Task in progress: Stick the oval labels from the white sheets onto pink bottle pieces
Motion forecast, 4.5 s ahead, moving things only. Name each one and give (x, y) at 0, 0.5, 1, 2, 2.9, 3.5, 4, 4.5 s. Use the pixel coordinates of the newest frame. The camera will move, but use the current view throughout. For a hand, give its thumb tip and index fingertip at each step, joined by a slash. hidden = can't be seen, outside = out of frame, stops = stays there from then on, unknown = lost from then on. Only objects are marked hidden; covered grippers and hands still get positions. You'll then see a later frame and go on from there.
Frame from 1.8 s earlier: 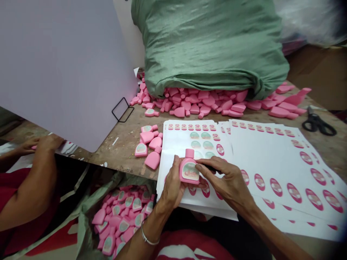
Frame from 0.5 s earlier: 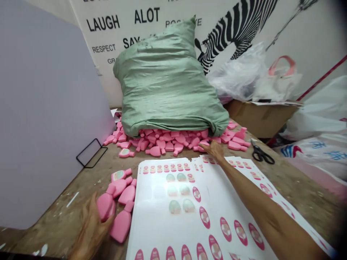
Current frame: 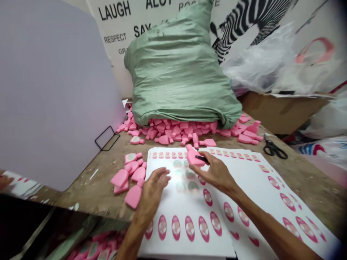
black tweezers: (202, 159) (206, 182) (204, 184) (207, 184) (203, 194) (206, 175) (203, 146) (199, 164)
pink bottle piece: (195, 157) (163, 189) (186, 190) (185, 189) (183, 191) (180, 192) (135, 181) (120, 184)
pink bottle piece: hidden hidden hidden hidden hidden hidden (195, 140) (183, 174)
pale green oval label: (193, 187) (193, 187) (193, 187) (193, 186) (184, 193) (180, 193) (145, 187) (119, 183)
left hand: (167, 175)/(167, 171) (166, 185)/(168, 183) (192, 185)/(191, 185) (189, 182)/(190, 183) (172, 179)/(190, 181) (190, 198)/(189, 186) (143, 176)/(140, 173) (168, 175)/(171, 173)
right hand: (191, 163)/(196, 152) (202, 182)/(203, 180) (201, 183)/(201, 184) (198, 184)/(203, 184) (190, 190)/(189, 186) (191, 187)/(196, 170) (196, 145)/(201, 147) (197, 169)/(192, 164)

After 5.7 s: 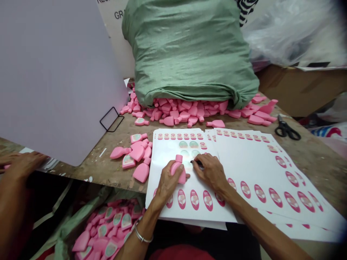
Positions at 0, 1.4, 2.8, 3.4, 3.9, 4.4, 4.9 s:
black tweezers: (197, 163) (194, 168) (213, 120) (208, 150) (208, 150) (207, 152) (220, 148)
pink bottle piece: (178, 170) (177, 170) (114, 160) stops
pink bottle piece: hidden hidden (205, 129) (194, 159) (195, 158) (194, 159) (191, 157)
pale green oval label: (189, 165) (177, 171) hidden hidden hidden hidden hidden
pale green oval label: (196, 153) (196, 153) (196, 153) (196, 153) (196, 153) (199, 153) (203, 148)
left hand: (184, 164)/(184, 163) (166, 157)/(181, 158) (158, 151)/(148, 138) (200, 152)/(197, 155) (200, 151)/(198, 153) (199, 151)/(197, 153) (187, 145)/(194, 150)
right hand: (196, 161)/(196, 164) (183, 167)/(182, 166) (202, 124)/(205, 124) (206, 150)/(206, 150) (205, 150)/(205, 151) (202, 152)/(205, 151) (209, 147)/(212, 151)

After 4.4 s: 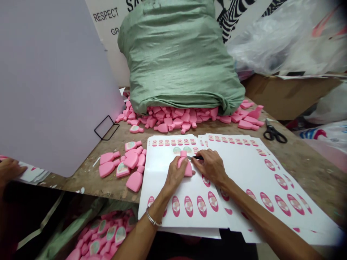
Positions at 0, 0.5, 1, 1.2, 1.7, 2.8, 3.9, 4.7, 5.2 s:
black tweezers: (198, 157) (208, 154) hidden hidden hidden hidden (186, 157) stops
pink bottle piece: (185, 165) (182, 162) (181, 163) (181, 163) (180, 163) (119, 153) (118, 145) stops
pink bottle piece: hidden hidden hidden hidden hidden (184, 125) (168, 163) stops
pale green oval label: (191, 160) (193, 154) (181, 165) (180, 165) (180, 164) hidden (118, 145) stops
left hand: (189, 157)/(188, 159) (177, 152)/(185, 156) (170, 152)/(186, 157) (169, 152)/(185, 157) (171, 152)/(185, 157) (132, 157)/(123, 144) (173, 158)/(173, 159) stops
right hand: (194, 158)/(197, 157) (198, 153)/(202, 157) (187, 162)/(184, 161) (186, 161)/(184, 161) (186, 160)/(184, 160) (182, 128)/(187, 131) (184, 156)/(185, 158) (182, 158)/(184, 158) (182, 159)/(185, 159)

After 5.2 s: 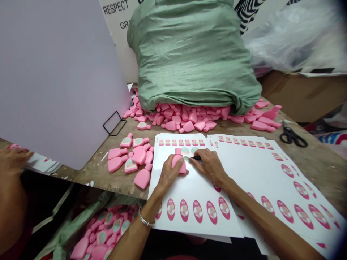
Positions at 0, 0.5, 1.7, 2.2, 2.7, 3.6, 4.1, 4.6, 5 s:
black tweezers: (196, 157) (207, 155) (195, 160) (196, 143) (200, 144) (205, 147) (204, 146) (206, 146) (220, 141)
pink bottle piece: (179, 162) (178, 162) (181, 163) (173, 172) (155, 162) (129, 148) stops
pink bottle piece: hidden hidden hidden hidden (185, 126) (193, 152) (192, 152) stops
pale green oval label: (188, 160) (190, 155) (180, 164) (173, 172) hidden hidden hidden hidden hidden
pale green oval label: (196, 150) (196, 150) (196, 150) (196, 150) (196, 150) (196, 150) (196, 150) (197, 148) (205, 141)
left hand: (184, 157)/(183, 158) (174, 152)/(181, 155) (187, 166)/(186, 159) (177, 172)/(177, 164) unknown
right hand: (192, 158)/(195, 158) (194, 153)/(196, 154) (191, 158)/(189, 155) (186, 146)/(187, 137) (188, 127)/(191, 124) (203, 146)/(203, 147) (200, 147)/(203, 147) (199, 147)/(203, 147) (210, 139)/(211, 143)

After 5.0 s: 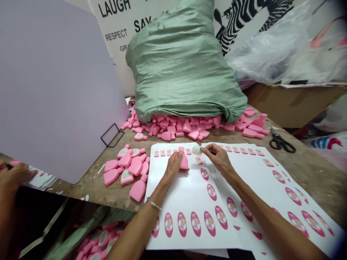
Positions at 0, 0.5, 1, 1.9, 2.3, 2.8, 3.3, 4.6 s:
black tweezers: (210, 150) (201, 163) (199, 165) (193, 154) (207, 134) (208, 136) (204, 136) (188, 157)
pink bottle piece: (183, 160) (183, 161) (183, 161) (184, 163) (139, 168) (137, 162) (136, 165) (136, 165)
pink bottle piece: hidden hidden hidden hidden (201, 135) (200, 139) (199, 138) (171, 163)
pale green oval label: (197, 150) (183, 163) (182, 164) (182, 164) (139, 165) hidden hidden hidden
left hand: (183, 150)/(186, 155) (174, 151)/(188, 157) (173, 151)/(188, 158) (191, 170)/(189, 162) (144, 161)/(143, 158) (140, 156)/(139, 150) (172, 164)/(175, 164) (173, 156)/(171, 162)
right hand: (201, 149)/(202, 152) (189, 160)/(187, 159) (188, 160)/(185, 159) (183, 160)/(189, 145) (202, 138)/(204, 133) (204, 138)/(207, 135) (199, 142)/(200, 135) (186, 157)/(186, 159)

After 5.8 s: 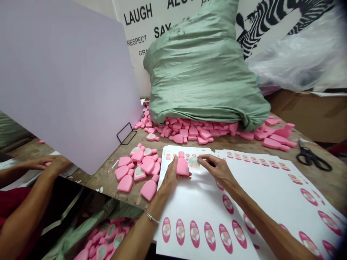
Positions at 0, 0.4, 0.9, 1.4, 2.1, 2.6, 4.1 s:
black tweezers: (209, 162) (203, 167) (200, 167) (202, 159) (198, 166) stops
pink bottle piece: (182, 165) (184, 166) (183, 166) (182, 167) (124, 175) (128, 173) hidden
pale green oval label: (194, 162) (185, 167) (184, 167) (182, 168) hidden hidden hidden
left hand: (178, 155)/(186, 160) (176, 155)/(191, 163) (175, 154)/(189, 161) (189, 170)/(188, 163) (127, 170)/(127, 160) (125, 145)/(128, 142) (113, 206)/(119, 212)
right hand: (199, 159)/(198, 160) (191, 164)/(189, 164) (190, 163)/(188, 162) (190, 163)/(194, 155) (201, 165)/(197, 163) (153, 200)/(151, 163) (193, 229)/(186, 219)

